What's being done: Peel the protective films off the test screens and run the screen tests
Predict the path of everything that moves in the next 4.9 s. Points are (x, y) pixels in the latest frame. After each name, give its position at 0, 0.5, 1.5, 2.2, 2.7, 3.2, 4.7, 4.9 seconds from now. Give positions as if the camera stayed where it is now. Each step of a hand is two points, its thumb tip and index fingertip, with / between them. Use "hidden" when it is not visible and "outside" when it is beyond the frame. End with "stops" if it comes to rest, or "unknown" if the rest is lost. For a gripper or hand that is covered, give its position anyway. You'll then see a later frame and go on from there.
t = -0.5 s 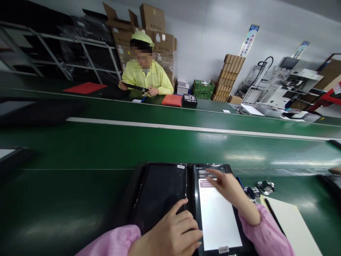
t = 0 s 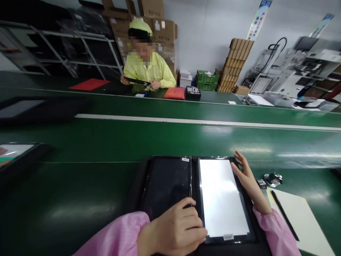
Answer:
black foam tray: (196, 201) (196, 201) (186, 183) (232, 139) stops
tablet with lit screen: (223, 198) (223, 198) (213, 179) (242, 136) stops
clear protective film: (223, 198) (223, 198) (213, 179) (242, 136) stops
clear protective film: hidden hidden (212, 198) (212, 198) (212, 198) (212, 198) (218, 161) (200, 155)
left hand: (203, 234)/(203, 235) outside unknown
right hand: (230, 161)/(231, 150) (231, 164)/(231, 152) (243, 222)/(242, 197) (218, 166)/(216, 166) (210, 236)/(206, 244) (204, 239)/(212, 255) (241, 159)/(238, 157) (231, 167)/(227, 159)

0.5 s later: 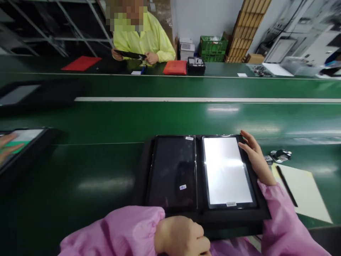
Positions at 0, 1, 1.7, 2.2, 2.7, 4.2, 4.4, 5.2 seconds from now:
black foam tray: (200, 176) (190, 161) (239, 116) stops
tablet with lit screen: (227, 171) (217, 157) (251, 112) stops
clear protective film: (227, 171) (217, 157) (251, 112) stops
clear protective film: hidden (216, 173) (216, 173) (216, 173) (216, 173) (222, 139) (203, 134) (212, 209)
right hand: (236, 142)/(236, 131) (245, 192)/(244, 172) (222, 144)/(221, 145) (213, 202)/(210, 208) (208, 204)/(215, 215) (248, 136)/(244, 134) (236, 145)/(232, 138) (227, 238)/(230, 239)

